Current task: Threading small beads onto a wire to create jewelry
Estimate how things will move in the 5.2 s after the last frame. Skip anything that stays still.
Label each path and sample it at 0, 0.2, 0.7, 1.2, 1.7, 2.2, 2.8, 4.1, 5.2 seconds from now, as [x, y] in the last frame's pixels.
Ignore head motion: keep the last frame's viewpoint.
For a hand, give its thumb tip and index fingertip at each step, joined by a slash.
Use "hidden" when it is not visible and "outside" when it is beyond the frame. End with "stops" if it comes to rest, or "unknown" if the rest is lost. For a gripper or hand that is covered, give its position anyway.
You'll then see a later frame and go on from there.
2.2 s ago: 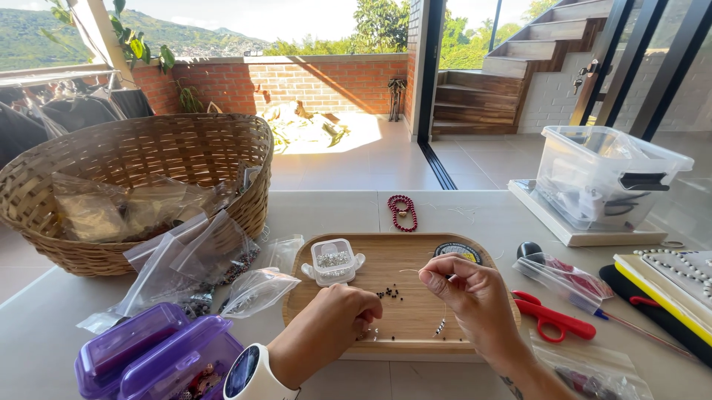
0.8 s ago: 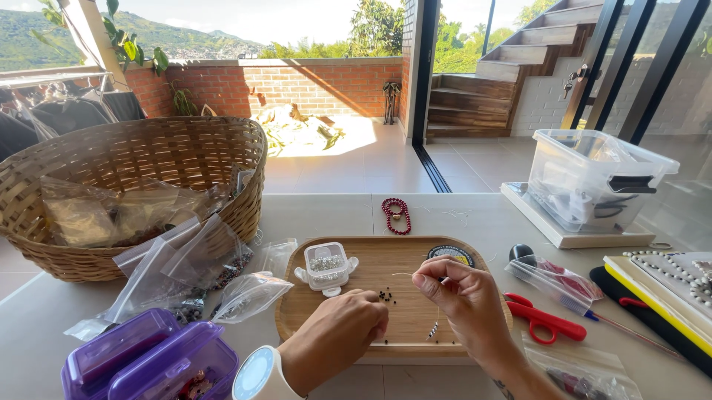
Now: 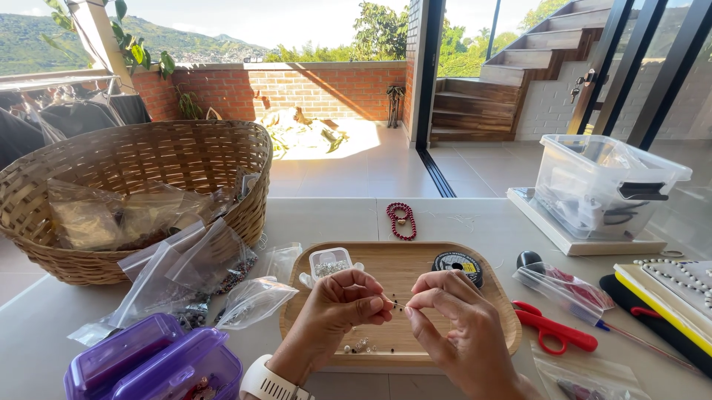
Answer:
thin wire strung with black and white beads: [405, 308] [405, 308] [451, 329] [447, 333] [446, 334] [400, 309] [400, 304] [451, 339] [448, 344]
left hand: [381, 301]/[378, 294] [382, 300]/[383, 293] [381, 296]/[388, 297] [380, 299]/[381, 296] [381, 297]/[384, 294] [386, 301]/[388, 300] [392, 301]/[387, 299] [378, 308]/[379, 307] [364, 300]/[376, 293]
right hand: [409, 308]/[409, 313] [408, 310]/[409, 313] [410, 308]/[410, 313] [408, 309]/[410, 313] [410, 308]/[412, 313] [405, 310]/[406, 314] [402, 308]/[403, 311] [420, 294]/[419, 297] [419, 296]/[420, 302]

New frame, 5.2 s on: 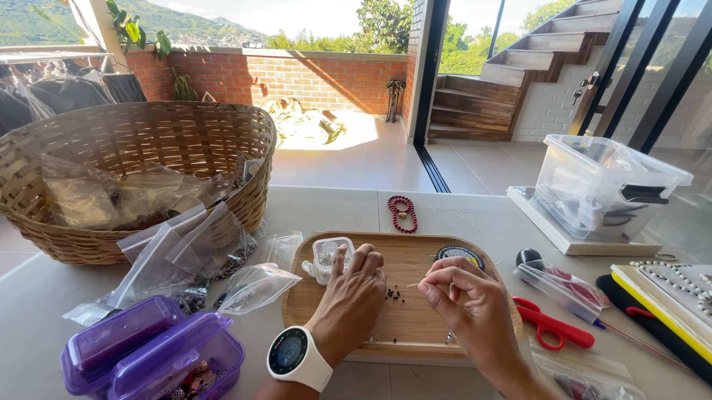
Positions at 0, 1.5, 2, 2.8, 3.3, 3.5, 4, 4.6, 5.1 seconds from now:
thin wire strung with black and white beads: [449, 334] [423, 281] [423, 279] [449, 332] [451, 332] [452, 332] [452, 333] [408, 297] [407, 302]
left hand: [364, 289]/[376, 283] [413, 272]/[432, 273] [413, 274]/[415, 278] [415, 278]/[413, 285] [364, 314]/[371, 316] [347, 314]/[357, 319] [350, 319]/[354, 323] [395, 301]/[387, 275] [399, 307]/[397, 274]
right hand: [422, 286]/[422, 293] [433, 285]/[433, 282] [428, 285]/[427, 281] [423, 289]/[420, 286] [429, 283]/[427, 288] [430, 283]/[427, 288] [430, 283]/[426, 289] [414, 298]/[414, 302] [411, 304]/[410, 303]

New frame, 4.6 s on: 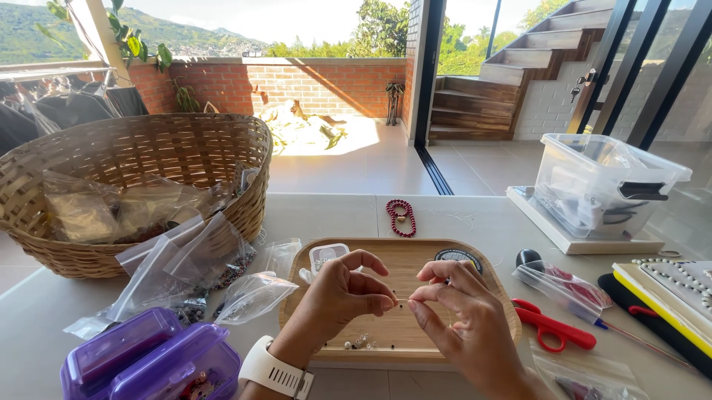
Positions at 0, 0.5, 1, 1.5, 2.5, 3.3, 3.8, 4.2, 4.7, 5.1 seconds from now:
thin wire strung with black and white beads: [405, 300] [404, 305] [451, 333] [425, 319] [424, 322] [437, 330] [437, 330] [436, 331] [436, 333] [433, 336]
left hand: [393, 304]/[385, 279] [397, 310]/[394, 277] [386, 277]/[395, 275] [360, 262]/[366, 235] [396, 279]/[397, 249] [369, 300]/[375, 313] [373, 305]/[374, 314] [376, 304]/[372, 313] [391, 293]/[387, 300] [400, 279]/[399, 292]
right hand: [410, 301]/[411, 304] [407, 306]/[407, 306] [432, 281]/[427, 276] [431, 280]/[427, 279] [418, 291]/[410, 278] [422, 286]/[419, 289] [420, 286]/[418, 291] [421, 287]/[418, 290] [419, 292]/[417, 294] [424, 293]/[421, 292]

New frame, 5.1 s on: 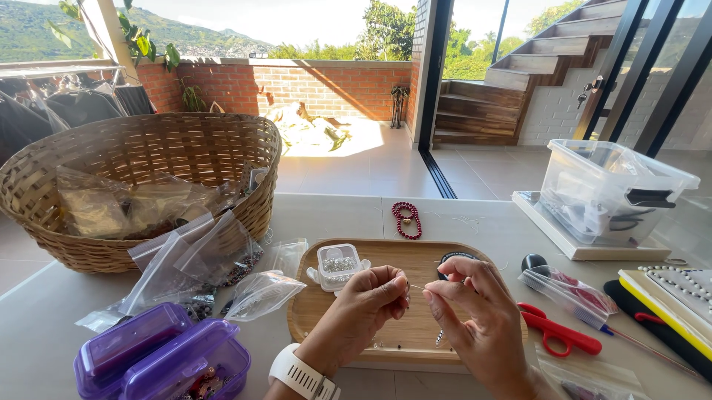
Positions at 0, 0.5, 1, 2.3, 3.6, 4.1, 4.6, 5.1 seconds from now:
left hand: [406, 279]/[406, 291] [410, 281]/[410, 294] [411, 280]/[406, 290] [369, 338]/[366, 339] [403, 284]/[402, 304] [404, 285]/[402, 305] [404, 280]/[405, 291] [415, 281]/[410, 292]
right hand: [431, 293]/[428, 292] [430, 292]/[427, 291] [424, 294]/[420, 286] [425, 295]/[423, 298] [424, 299]/[423, 305] [424, 301]/[423, 304] [416, 299]/[416, 293] [425, 296]/[420, 295]

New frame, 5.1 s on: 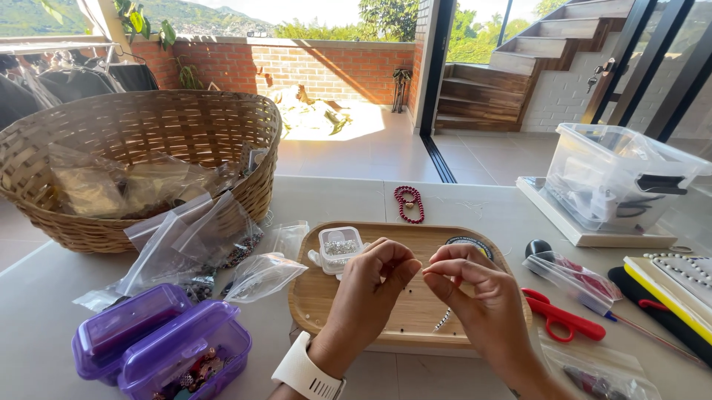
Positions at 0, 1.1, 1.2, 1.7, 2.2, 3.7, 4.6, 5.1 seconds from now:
thin wire strung with black and white beads: [444, 319] [450, 319] [449, 321] [424, 275] [426, 277] [451, 323] [442, 322] [447, 319]
left hand: [417, 262]/[412, 273] [400, 318]/[402, 323] [410, 304]/[410, 306] [406, 263]/[404, 275] [409, 264]/[409, 278] [402, 254]/[399, 259] [381, 324]/[377, 325] [379, 324]/[382, 331]

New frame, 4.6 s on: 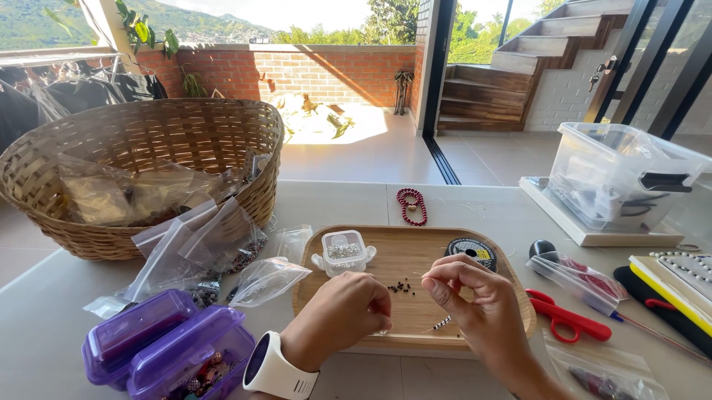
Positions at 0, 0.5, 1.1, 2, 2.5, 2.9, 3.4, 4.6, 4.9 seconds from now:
left hand: [384, 325]/[379, 326] [381, 325]/[385, 332] [403, 281]/[404, 287] [410, 272]/[407, 282] [412, 274]/[411, 282] [411, 272]/[410, 280] [409, 267]/[408, 272] [364, 289]/[379, 295] [381, 282]/[383, 291]
right hand: [425, 284]/[424, 290] [435, 272]/[435, 280] [453, 263]/[447, 265] [429, 286]/[429, 296] [427, 287]/[429, 297] [428, 285]/[431, 294] [429, 279]/[423, 279] stops

